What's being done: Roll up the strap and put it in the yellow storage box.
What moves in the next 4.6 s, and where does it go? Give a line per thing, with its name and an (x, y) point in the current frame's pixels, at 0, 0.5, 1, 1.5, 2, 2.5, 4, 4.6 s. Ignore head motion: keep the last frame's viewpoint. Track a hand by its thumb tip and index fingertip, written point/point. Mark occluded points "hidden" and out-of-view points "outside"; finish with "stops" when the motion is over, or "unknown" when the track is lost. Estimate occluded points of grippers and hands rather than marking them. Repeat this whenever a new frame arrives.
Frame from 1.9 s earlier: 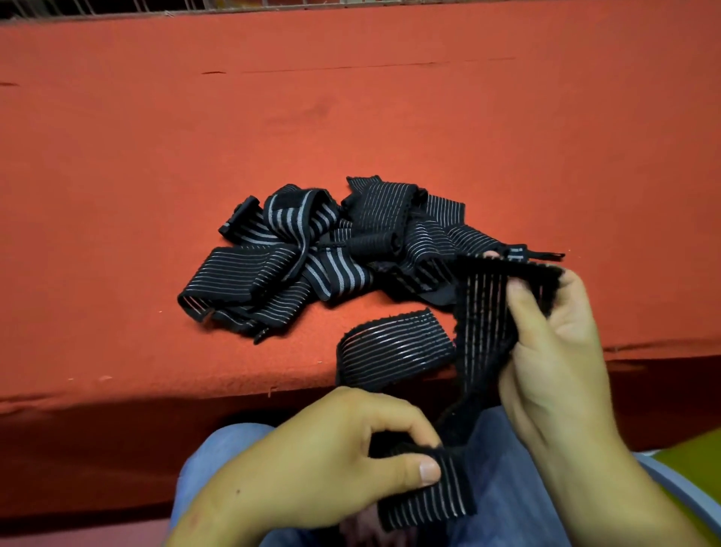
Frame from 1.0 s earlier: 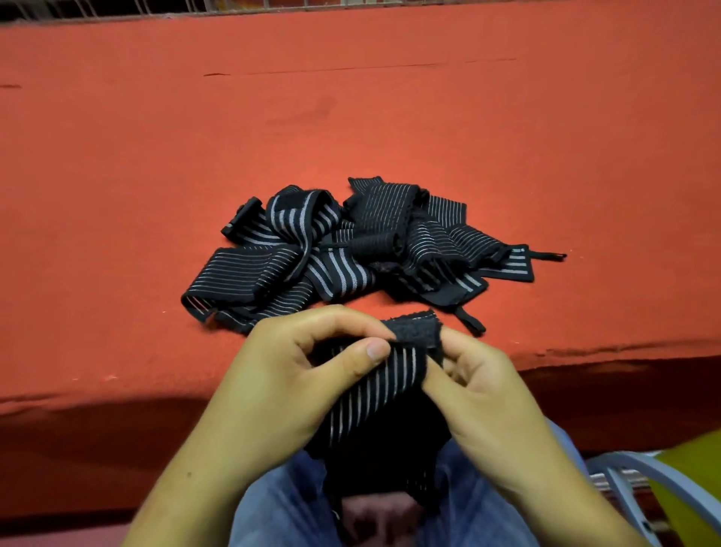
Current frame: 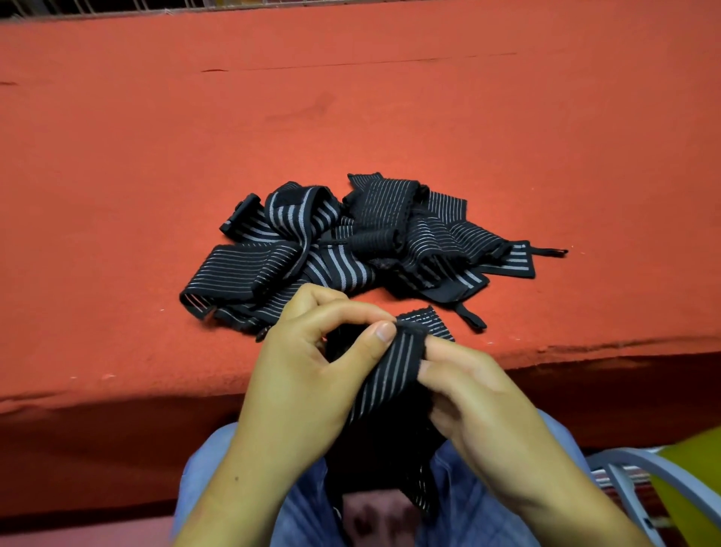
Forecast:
black strap with thin stripes: (392, 383) (392, 382) (428, 372) (466, 395) (464, 406) (416, 384) (410, 355) (398, 383)
left hand: (389, 329)/(396, 319) (377, 332)/(381, 318) (350, 310)/(389, 315) (432, 336)/(433, 325) (407, 369)/(442, 370) (409, 332)/(411, 304) (394, 303)/(401, 287) (387, 324)/(395, 304)
right hand: (399, 358)/(367, 343) (437, 337)/(394, 344) (496, 295)/(462, 295) (513, 293)/(470, 295) (512, 300)/(476, 307) (454, 323)/(418, 323) (446, 284)/(404, 290) (414, 322)/(401, 304)

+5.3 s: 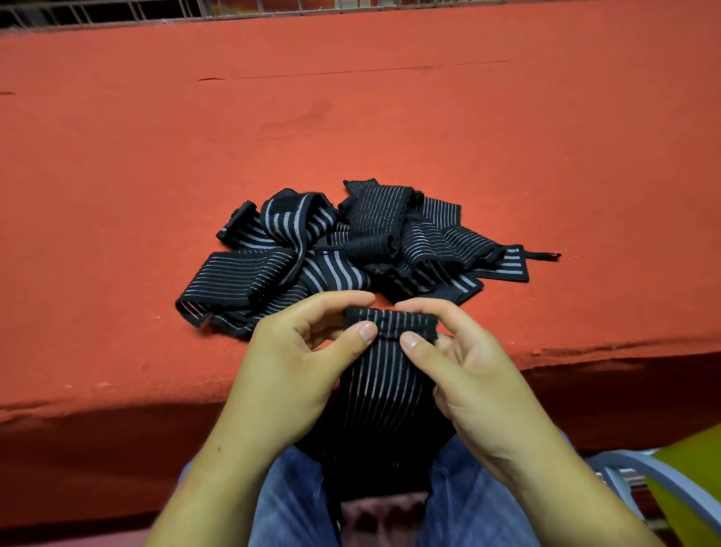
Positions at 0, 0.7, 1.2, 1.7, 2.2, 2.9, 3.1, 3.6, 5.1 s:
black strap with thin stripes: (386, 372) (394, 380) (388, 373) (392, 390) (389, 376) (396, 385) (399, 381) (395, 363) (403, 374)
left hand: (370, 331)/(376, 303) (372, 347)/(384, 325) (371, 341)/(378, 318) (379, 350)/(383, 334) (368, 322)/(384, 302) (378, 357)/(393, 335) (387, 359)/(390, 325) (379, 342)/(375, 298) (382, 360)/(380, 308)
right hand: (402, 339)/(393, 311) (405, 333)/(397, 329) (404, 347)/(392, 331) (409, 355)/(395, 338) (398, 360)/(376, 333) (411, 331)/(394, 332) (409, 349)/(398, 333) (402, 345)/(399, 318) (415, 337)/(401, 334)

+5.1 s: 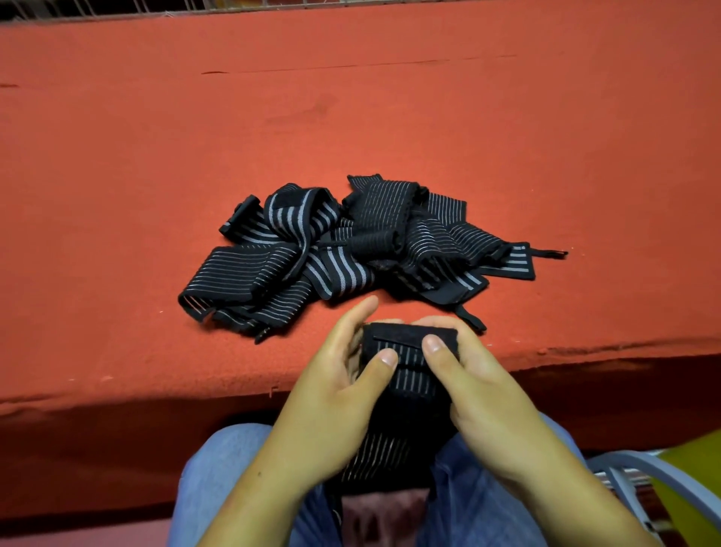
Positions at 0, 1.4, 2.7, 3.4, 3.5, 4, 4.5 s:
black strap with thin stripes: (408, 372) (406, 381) (405, 366) (407, 393) (410, 393) (409, 391) (446, 352)
left hand: (387, 358)/(385, 304) (388, 334)/(391, 298) (390, 345)/(369, 289) (379, 359)/(396, 323) (385, 369)/(402, 332) (395, 333)/(379, 298) (407, 423)/(404, 358)
right hand: (420, 335)/(406, 331) (408, 335)/(403, 328) (411, 337)/(405, 330) (426, 336)/(400, 336) (420, 341)/(404, 338) (425, 362)/(407, 342) (479, 314)/(457, 305)

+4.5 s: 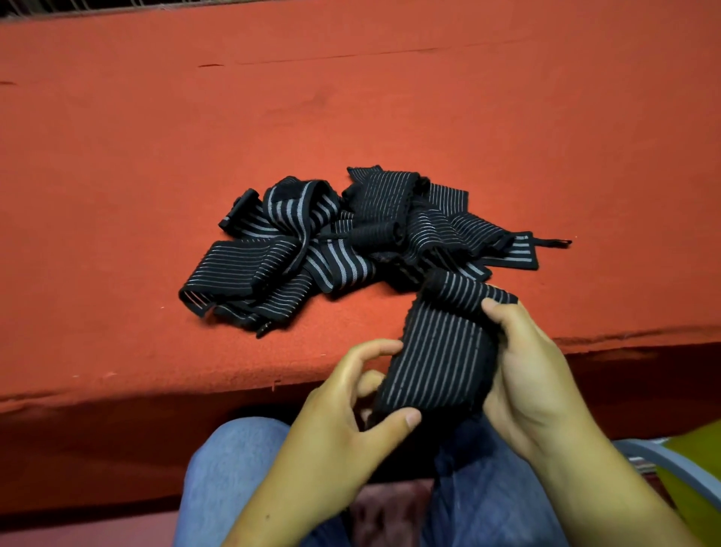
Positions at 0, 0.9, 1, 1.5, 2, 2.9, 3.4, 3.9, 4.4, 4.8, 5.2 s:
black strap with thin stripes: (448, 344) (437, 364) (441, 365) (410, 373) (406, 367) (408, 383) (410, 379) (415, 365) (415, 361) (419, 355) (463, 355)
left hand: (410, 415)/(406, 351) (408, 434)/(426, 426) (420, 439)/(428, 433) (376, 328)/(379, 289) (396, 327)/(393, 303) (392, 348)/(407, 331) (397, 360)/(402, 331) (402, 431)/(421, 340) (406, 360)/(408, 345) (407, 378)/(404, 331) (450, 366)/(445, 329)
right hand: (482, 305)/(459, 296) (471, 315)/(450, 295) (468, 313)/(446, 295) (431, 359)/(410, 329) (413, 344)/(400, 324) (413, 339)/(409, 343) (407, 354)/(409, 335) (414, 354)/(412, 338) (418, 389)/(427, 370) (424, 359)/(417, 335) (458, 369)/(461, 343)

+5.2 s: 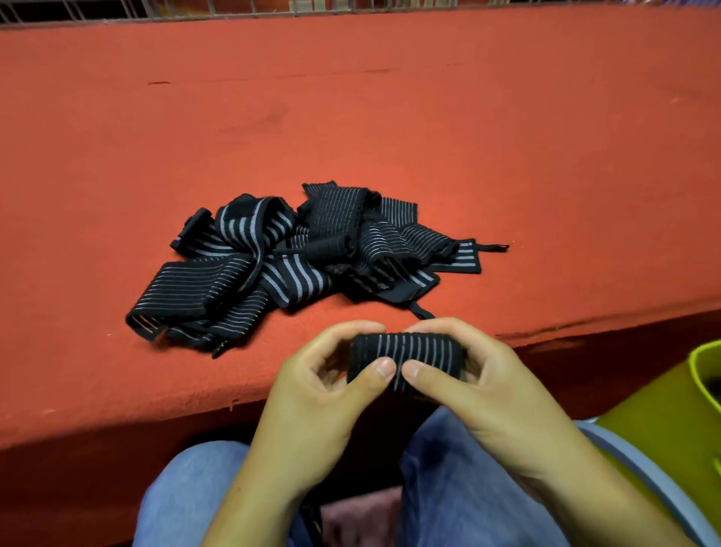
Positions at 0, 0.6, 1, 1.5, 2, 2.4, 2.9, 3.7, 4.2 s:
black strap with thin stripes: (406, 355) (677, 357) outside (703, 472) (659, 475) (666, 468) (658, 467) outside hidden
left hand: (394, 367)/(388, 333) (649, 359)/(655, 296) (711, 386)/(718, 347) (703, 406)/outside (695, 405)/outside (698, 407)/outside (699, 409)/outside (598, 366)/(633, 340) (360, 297)/(357, 290)
right hand: (402, 369)/(403, 345) (672, 376)/(656, 367) outside (651, 449)/(695, 455) (642, 449)/(653, 433) (647, 458)/(668, 446) (648, 455)/(662, 450) outside (406, 276)/(404, 250)

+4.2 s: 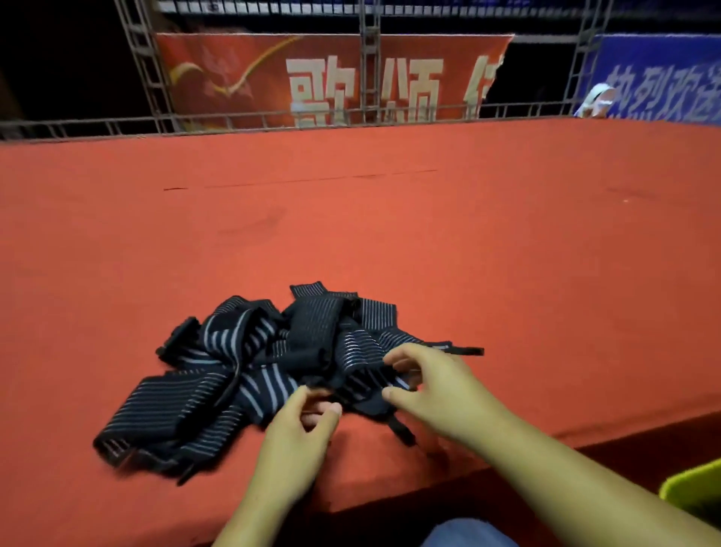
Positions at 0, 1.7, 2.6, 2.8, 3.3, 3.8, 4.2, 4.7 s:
black strap with thin stripes and velcro patch: (370, 350) hidden (386, 431) (388, 433) (392, 434) (387, 429) (392, 421) (387, 408)

